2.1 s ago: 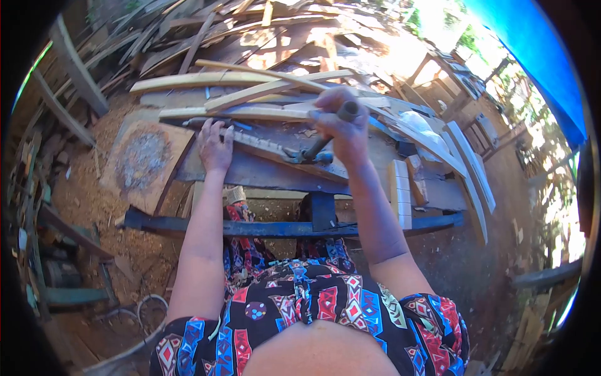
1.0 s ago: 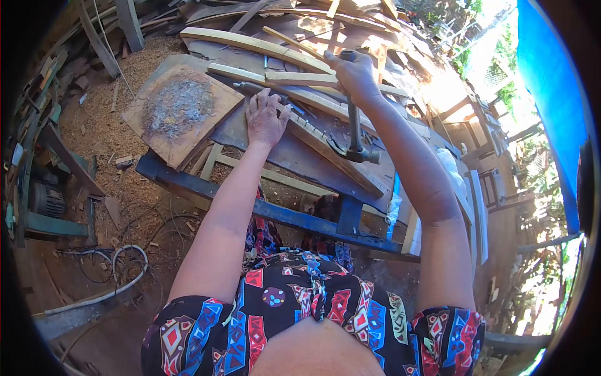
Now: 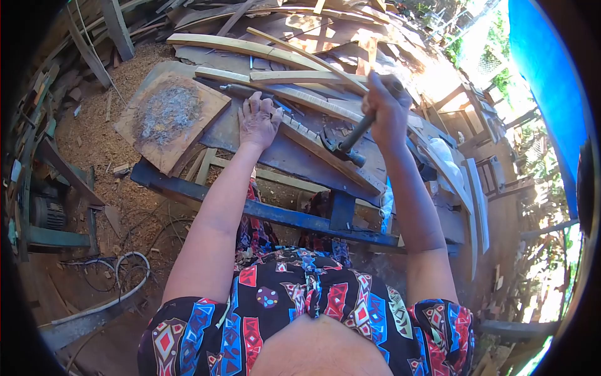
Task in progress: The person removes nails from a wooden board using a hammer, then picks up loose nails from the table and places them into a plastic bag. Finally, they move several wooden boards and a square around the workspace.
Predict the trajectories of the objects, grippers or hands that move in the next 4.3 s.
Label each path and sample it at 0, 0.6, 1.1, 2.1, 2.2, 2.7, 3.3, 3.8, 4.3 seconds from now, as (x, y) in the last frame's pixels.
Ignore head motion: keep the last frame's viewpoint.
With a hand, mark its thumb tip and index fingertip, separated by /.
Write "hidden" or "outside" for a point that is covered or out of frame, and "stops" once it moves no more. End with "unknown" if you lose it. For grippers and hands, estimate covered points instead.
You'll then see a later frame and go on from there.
claw hammer: (358, 133) (373, 142) (356, 147) (397, 158) (396, 155) (360, 135) (341, 127) (365, 138) (323, 127)
left hand: (280, 112)/(270, 104) (287, 116)/(277, 108) (286, 117)/(278, 110) (285, 118)/(277, 111) (285, 118)/(277, 111) (285, 117)/(276, 111) (286, 118)/(277, 110) stops
right hand: (376, 73)/(373, 85) (402, 91)/(399, 101) (320, 68)/(323, 77) (453, 116)/(441, 126) (442, 108)/(432, 117) (345, 63)/(348, 78) (308, 47)/(315, 64) (388, 81)/(386, 95) (278, 72)/(293, 83)

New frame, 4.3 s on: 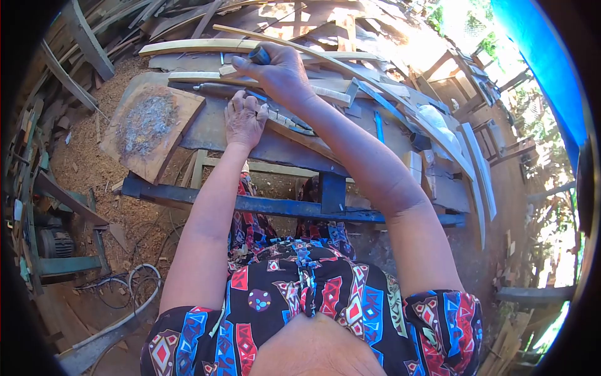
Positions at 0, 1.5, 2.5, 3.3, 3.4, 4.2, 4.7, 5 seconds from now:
claw hammer: (289, 108) (367, 135) (309, 111) (367, 137) (365, 134) (295, 101) (284, 101) (276, 99)
wooden board with nail holes: (306, 140) (319, 148) (312, 145) stops
right hand: (232, 62)/(250, 69) (379, 83)/(375, 97) (262, 45)/(276, 61) (407, 83)/(401, 98) (394, 76)/(390, 92) (239, 40)/(253, 54) (220, 58)/(235, 67) (208, 62)/(227, 69)

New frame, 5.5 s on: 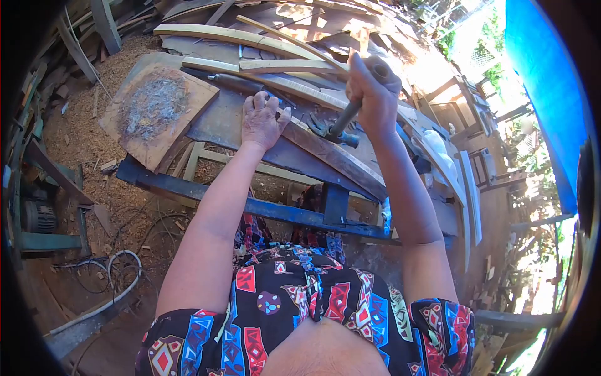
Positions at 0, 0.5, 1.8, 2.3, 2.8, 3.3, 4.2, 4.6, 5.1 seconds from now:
claw hammer: (347, 117) (346, 117) (400, 145) (432, 171) (419, 158) (332, 113) (300, 109) (362, 128) (374, 148)
left hand: (288, 112)/(276, 103) (286, 116)/(276, 105) (342, 143)/(341, 136) (343, 145)/(342, 136) (260, 97)/(257, 87) (265, 109)/(259, 104) (269, 107)/(264, 112) stops
right hand: (357, 60)/(356, 75) (341, 69)/(343, 72) (456, 105)/(446, 118) (473, 134)/(465, 145) (454, 100)/(446, 112) (307, 29)/(315, 50) (262, 26)/(275, 45) (427, 91)/(425, 106) (400, 99)/(393, 111)

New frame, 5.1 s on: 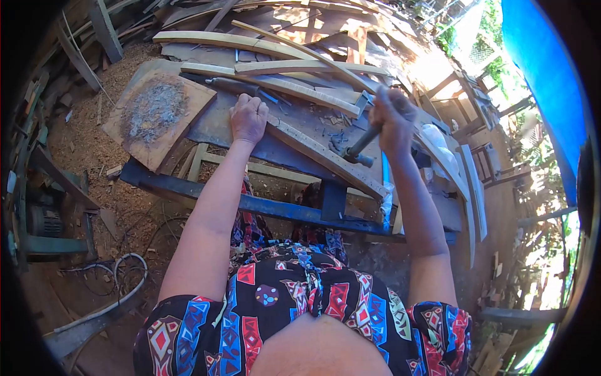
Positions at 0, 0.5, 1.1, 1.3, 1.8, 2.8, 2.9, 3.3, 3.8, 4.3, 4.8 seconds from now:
claw hammer: (364, 140) (338, 120) (353, 121) (344, 115) (292, 97) (355, 123) (361, 129) (371, 150) (419, 160) (445, 173) (433, 163)
wooden board with nail holes: (316, 152) (315, 151) (312, 150) (313, 149) (311, 150) (315, 151) (316, 151) (317, 153) (330, 159) (330, 159) (319, 160)
right hand: (387, 90)/(382, 103) (301, 95)/(312, 104) (330, 81)/(337, 93) (336, 58)/(337, 73) (246, 32)/(259, 48) (423, 74)/(414, 88) (412, 74)/(404, 92) (393, 105)/(386, 117) (450, 122)/(442, 133) (473, 143)/(465, 148) (433, 139)/(434, 138)

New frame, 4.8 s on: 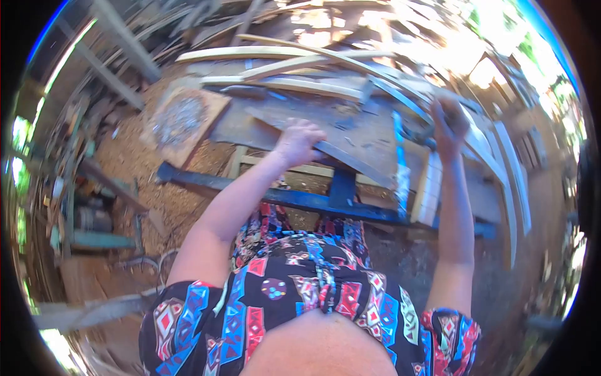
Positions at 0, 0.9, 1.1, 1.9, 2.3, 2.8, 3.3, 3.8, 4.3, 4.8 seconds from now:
claw hammer: (438, 132) (441, 163) (442, 166) (429, 183) (418, 183) (420, 162) (422, 145) stops
wooden board with nail holes: (319, 146) (182, 109) (191, 113) (174, 127) stops
short wooden block with pencil lines: (428, 190) (428, 190) (428, 190) (428, 190) (436, 184) (426, 187) (470, 176) (463, 176) stops
left hand: (322, 156)/(321, 142) (185, 111)/(184, 97) (191, 126)/(183, 114) (402, 227)/(425, 194) (406, 224)/(428, 193) (417, 192)/(417, 182) (416, 172)/(419, 154) (322, 111)/(317, 107) (320, 113)/(316, 112) (323, 121)/(324, 119)
right hand: (431, 103)/(433, 101) (458, 166)/(458, 162) (450, 172)/(450, 170) (431, 194)/(435, 184) (434, 192)/(440, 188) (411, 200)/(437, 181) (468, 178)/(481, 167) (463, 151)/(470, 143) (364, 117)/(360, 111) (364, 118)/(361, 114)

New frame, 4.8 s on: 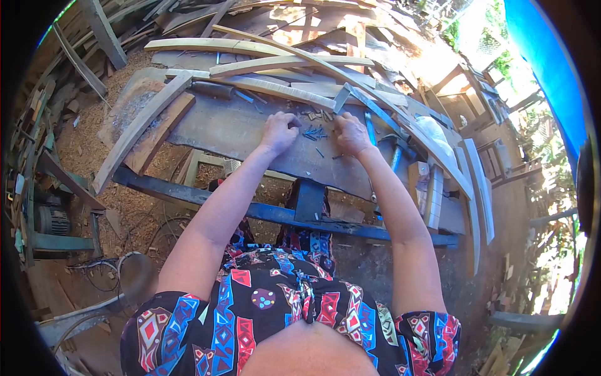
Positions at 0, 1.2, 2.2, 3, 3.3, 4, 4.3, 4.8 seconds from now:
bunch of loose nails: (315, 133) (290, 143) (297, 141) (298, 153) (290, 155) (294, 150) (294, 150) (297, 154)
left hand: (298, 131)/(299, 128) (292, 124)/(291, 125) (291, 127)/(300, 129) (290, 137)/(303, 140) (283, 139)/(295, 141) (284, 135)/(299, 136) (284, 135)/(297, 135) (289, 136)/(304, 138)
right hand: (340, 131)/(336, 126) (317, 136)/(316, 131) (356, 151)/(351, 144) (319, 147)/(315, 135) (324, 148)/(316, 137) (316, 137)/(312, 131) (327, 141)/(328, 133) (303, 143)/(306, 141)

